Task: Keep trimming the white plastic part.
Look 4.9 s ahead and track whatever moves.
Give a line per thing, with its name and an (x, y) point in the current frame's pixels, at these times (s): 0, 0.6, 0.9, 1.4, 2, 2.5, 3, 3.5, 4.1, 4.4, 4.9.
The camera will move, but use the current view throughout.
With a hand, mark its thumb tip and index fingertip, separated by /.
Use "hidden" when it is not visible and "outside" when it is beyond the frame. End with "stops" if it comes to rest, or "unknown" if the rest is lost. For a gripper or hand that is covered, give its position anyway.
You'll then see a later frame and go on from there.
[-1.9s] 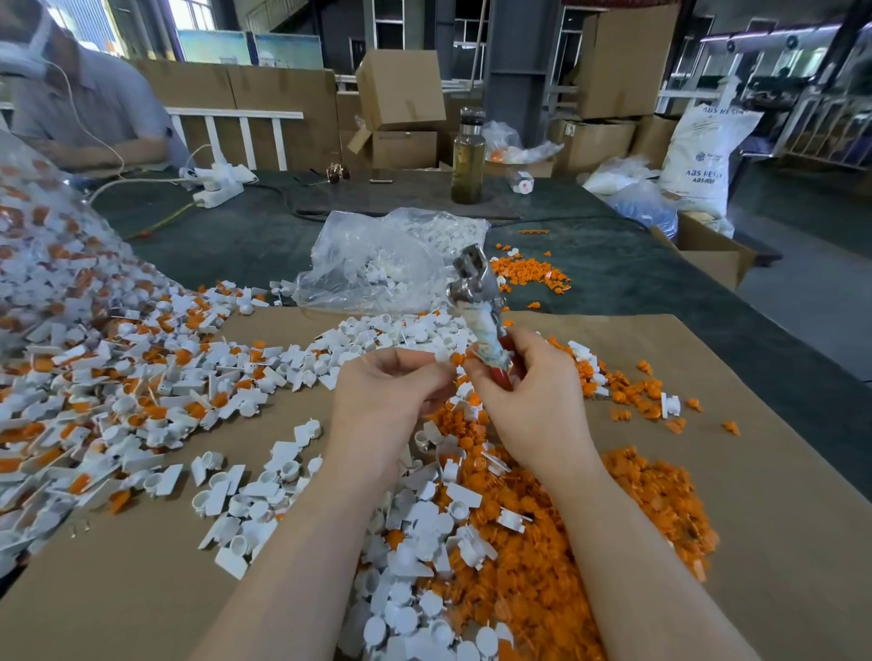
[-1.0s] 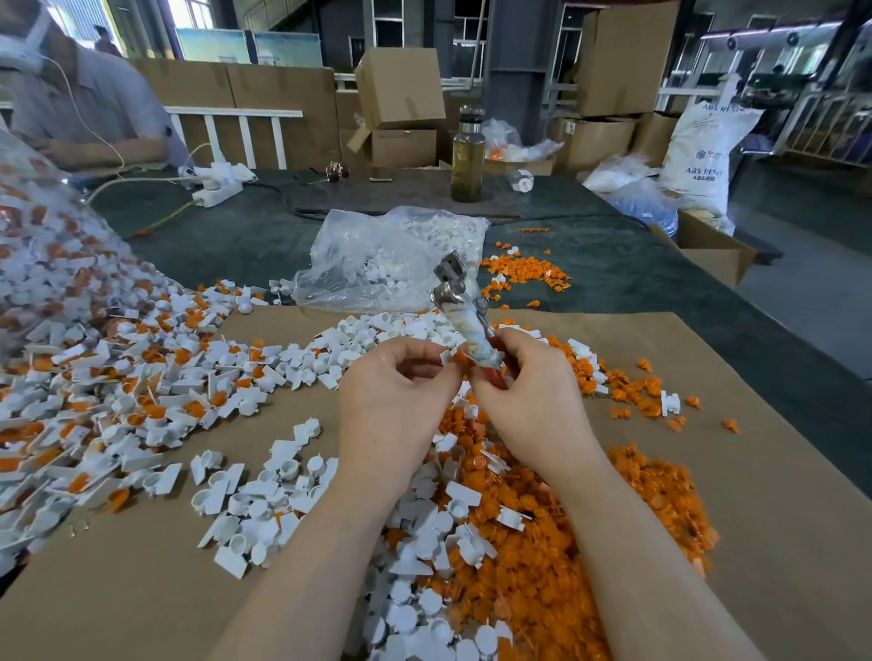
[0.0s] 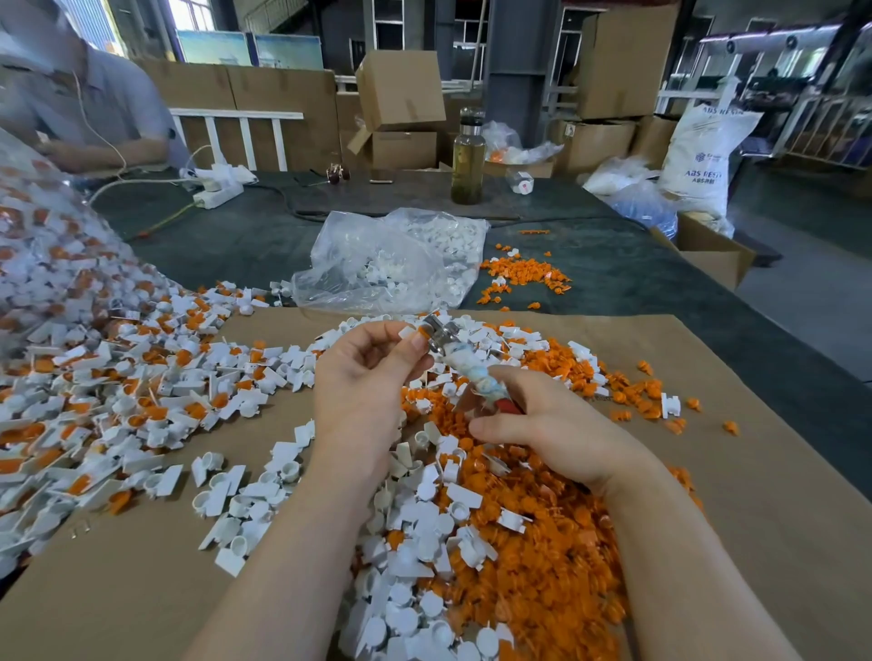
pliers with taped red handles: (470, 367) (460, 369) (478, 357) (485, 369) (466, 382) (498, 329) (498, 316) (503, 313) (497, 314) (487, 317) (479, 326)
white plastic part with orange insert: (413, 331) (405, 334) (332, 333) (207, 358) hidden hidden hidden hidden hidden hidden hidden
white plastic part: hidden hidden hidden hidden hidden (413, 363) (412, 354) (445, 352) (453, 348) (455, 349) (436, 347)
small orange plastic insert: hidden hidden hidden hidden hidden hidden hidden (469, 346) (470, 345) (469, 348) (451, 347)
left hand: (423, 336)/(418, 334) (411, 339)/(410, 335) (343, 337)/(345, 334) (207, 372)/(210, 356) (412, 413)/(401, 405) (418, 356)/(420, 358) (406, 326)/(409, 344) (455, 360)/(443, 350) (463, 356)/(454, 349) (465, 356)/(457, 350) (444, 345)/(437, 350)
right hand: (460, 422)/(457, 398) (477, 419)/(462, 426) (478, 400)/(474, 405) (497, 394)/(508, 404) (476, 400)/(488, 400) (486, 363)/(487, 365) (471, 353)/(479, 357) (472, 343)/(484, 345) (469, 348)/(485, 342) (467, 351)/(478, 340) (466, 374)/(468, 366)

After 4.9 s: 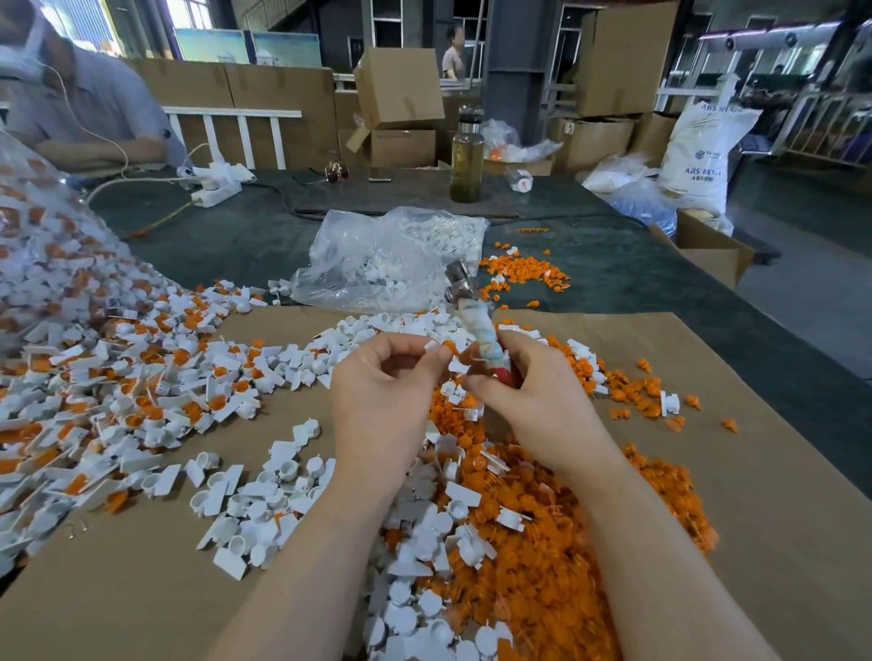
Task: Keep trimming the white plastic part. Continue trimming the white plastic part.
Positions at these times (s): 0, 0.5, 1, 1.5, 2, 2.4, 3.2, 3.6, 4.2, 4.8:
pliers with taped red handles: (478, 324) (471, 363) (462, 367) (468, 359) (505, 349) (470, 384) (482, 355) (510, 311) (496, 317) (494, 313)
white plastic part: (435, 346) (405, 333) (402, 332) (370, 327) hidden hidden hidden hidden hidden hidden
small orange plastic insert: (450, 346) (421, 332) (417, 331) (381, 323) hidden hidden hidden hidden hidden hidden
white plastic part: hidden hidden hidden hidden hidden hidden hidden (439, 363) (456, 359) (457, 351)
left hand: (443, 344)/(436, 349) (418, 335)/(412, 333) (415, 334)/(412, 333) (381, 332)/(380, 329) (237, 362)/(237, 350) (373, 351)/(368, 350) (441, 394)/(428, 400) (449, 369)/(441, 367) (466, 363)/(462, 362) (462, 356)/(458, 355)
right hand: (465, 373)/(467, 365) (467, 420)/(459, 389) (479, 423)/(463, 424) (476, 406)/(471, 404) (506, 381)/(516, 395) (466, 413)/(493, 416) (476, 387)/(493, 394) (476, 347)/(480, 354) (467, 348)/(481, 347) (468, 350)/(481, 340)

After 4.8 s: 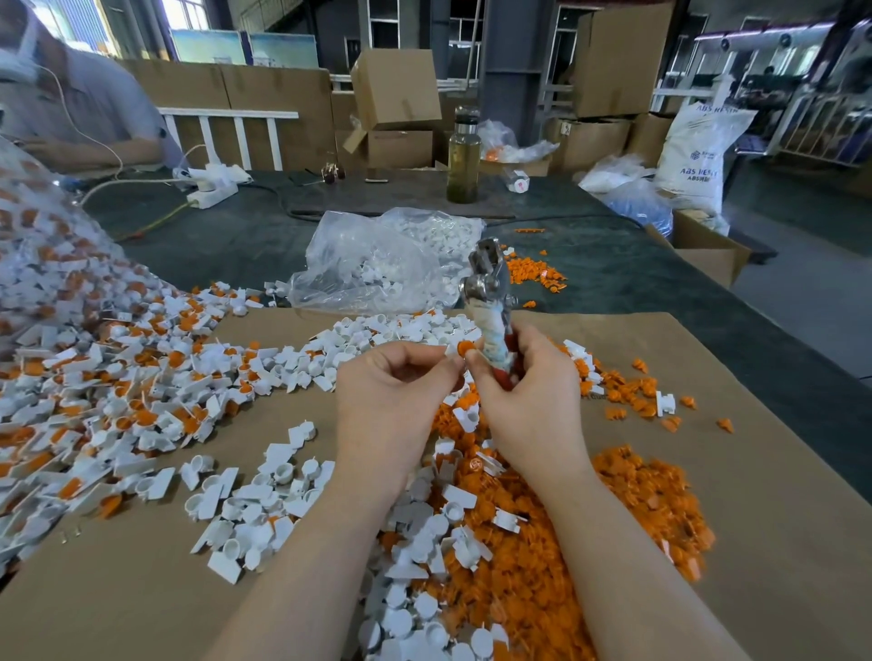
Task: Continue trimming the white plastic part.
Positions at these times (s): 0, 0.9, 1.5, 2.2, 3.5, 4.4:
pliers with taped red handles: (489, 313) (495, 321) (473, 367) (459, 367) (494, 372) (491, 389)
white plastic part: (452, 352) (429, 344) (410, 334) (399, 338) hidden hidden
small orange plastic insert: (466, 348) (444, 344) (427, 333) (412, 334) hidden hidden
left hand: (457, 356)/(453, 355) (436, 341)/(428, 347) (419, 334)/(419, 340) (404, 338)/(408, 341) (383, 404)/(428, 400) (405, 414)/(410, 411)
right hand: (463, 350)/(477, 340) (473, 375)/(471, 362) (465, 424)/(456, 388) (462, 416)/(460, 416) (509, 404)/(519, 409) (506, 420)/(510, 399)

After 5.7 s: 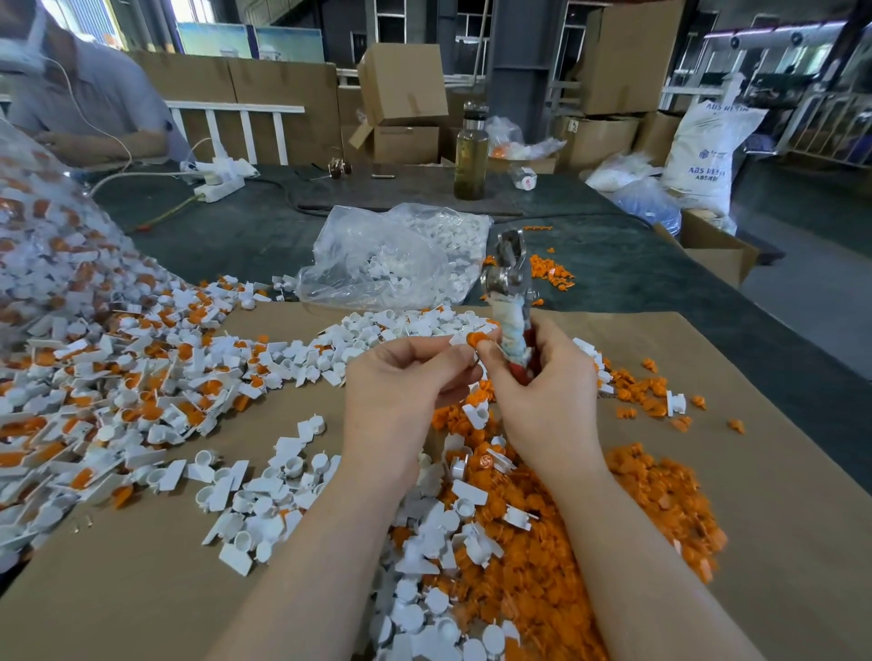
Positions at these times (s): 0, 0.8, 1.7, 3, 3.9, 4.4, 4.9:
pliers with taped red handles: (510, 308) (486, 314) (488, 360) (489, 360) (511, 361) (505, 390) (505, 390)
white plastic part: (459, 341) (454, 342) (419, 330) (238, 352) hidden hidden hidden
small orange plastic insert: (477, 339) (468, 345) (437, 328) (227, 351) hidden hidden hidden
left hand: (469, 351)/(466, 347) (462, 341)/(456, 348) (427, 331)/(429, 332) (238, 357)/(243, 346) (392, 345)/(393, 342) (453, 392)/(454, 397) (462, 422)/(458, 400)
right hand: (477, 340)/(493, 330) (471, 354)/(480, 353) (477, 416)/(470, 398) (494, 403)/(505, 406) (523, 396)/(539, 403) (495, 423)/(526, 393) (514, 424)/(527, 392)

